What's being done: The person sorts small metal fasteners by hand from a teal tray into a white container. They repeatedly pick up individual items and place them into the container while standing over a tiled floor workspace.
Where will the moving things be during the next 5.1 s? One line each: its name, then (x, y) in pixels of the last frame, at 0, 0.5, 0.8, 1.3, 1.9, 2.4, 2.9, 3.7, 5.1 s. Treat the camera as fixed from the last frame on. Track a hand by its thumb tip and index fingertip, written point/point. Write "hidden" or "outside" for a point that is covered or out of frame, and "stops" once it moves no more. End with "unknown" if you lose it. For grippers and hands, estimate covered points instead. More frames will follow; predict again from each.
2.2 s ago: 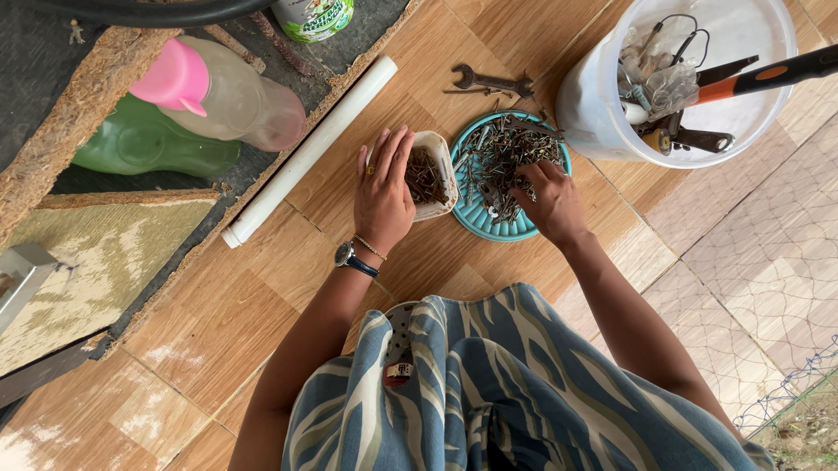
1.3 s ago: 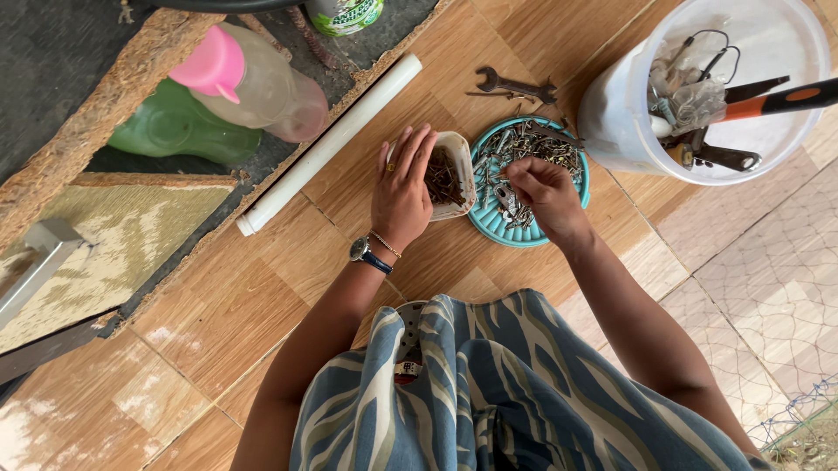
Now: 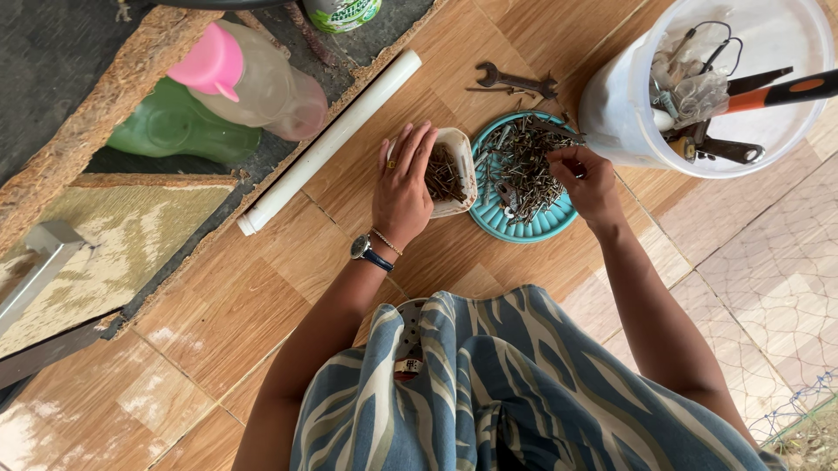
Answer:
thin dark nail: hidden hidden hidden hidden (521, 176) (467, 182) hidden hidden hidden
right hand: (551, 166)/(549, 158) (560, 177)/(559, 167) (563, 170)/(567, 155) (557, 169)/(562, 161) (525, 174)/(530, 174) (473, 184)/(479, 177) (467, 183)/(468, 179) (555, 159)/(556, 154) (543, 182)/(543, 180)

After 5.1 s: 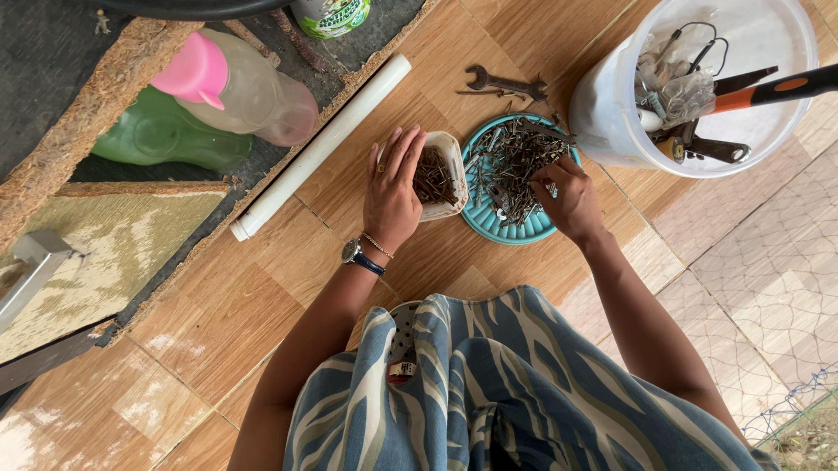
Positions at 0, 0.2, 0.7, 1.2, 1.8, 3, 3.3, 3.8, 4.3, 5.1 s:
thin rusty nail: (528, 181) (514, 178) (461, 190) hidden hidden hidden hidden hidden hidden hidden
thin rusty nail: hidden hidden hidden hidden hidden hidden hidden (506, 166) (448, 181) hidden
right hand: (536, 183)/(536, 181) (523, 183)/(523, 181) (468, 195)/(469, 192) (461, 198)/(461, 190) (514, 170)/(513, 169) (519, 163)/(534, 157) (531, 160)/(535, 160) (514, 165)/(510, 172) (467, 182)/(458, 186) (529, 151)/(519, 160)

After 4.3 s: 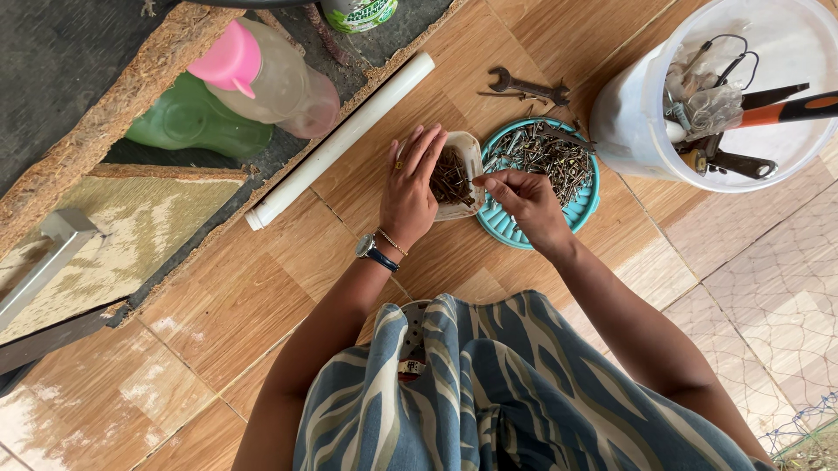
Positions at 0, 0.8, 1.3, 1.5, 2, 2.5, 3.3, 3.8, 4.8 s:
small metal nail: hidden hidden hidden hidden hidden (545, 191) (486, 178) hidden hidden
right hand: (489, 183)/(479, 187) (553, 155)/(541, 163) (562, 172)/(562, 165) (562, 182)/(563, 172) (553, 191)/(555, 190) (552, 192)/(553, 189) (495, 184)/(492, 181) (502, 174)/(499, 171) (543, 200)/(551, 196)

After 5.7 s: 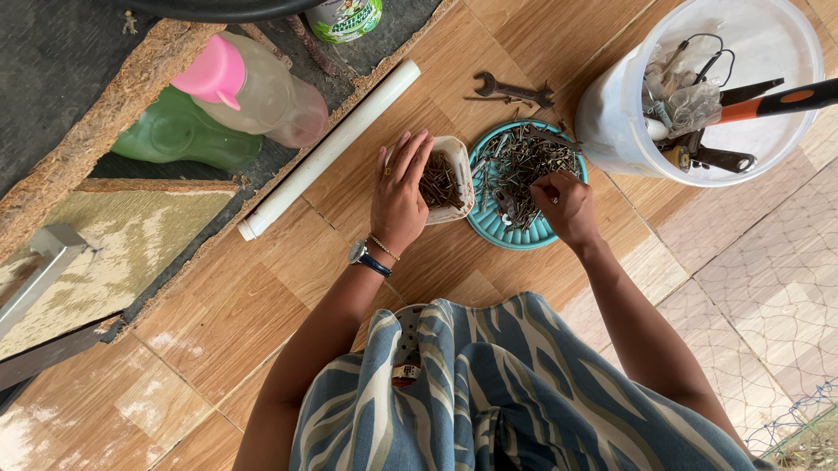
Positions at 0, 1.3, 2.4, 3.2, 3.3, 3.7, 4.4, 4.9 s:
thin metal nail: (528, 186) (460, 176) hidden hidden hidden hidden hidden hidden
small rusty nail: hidden hidden hidden hidden (542, 175) (525, 170) (454, 180) hidden
right hand: (536, 188)/(537, 189) (473, 179)/(470, 177) (549, 184)/(552, 175) (547, 173)/(552, 173) (548, 174)/(551, 171) (533, 171)/(531, 172) (462, 181)/(460, 177) (499, 167)/(496, 158)

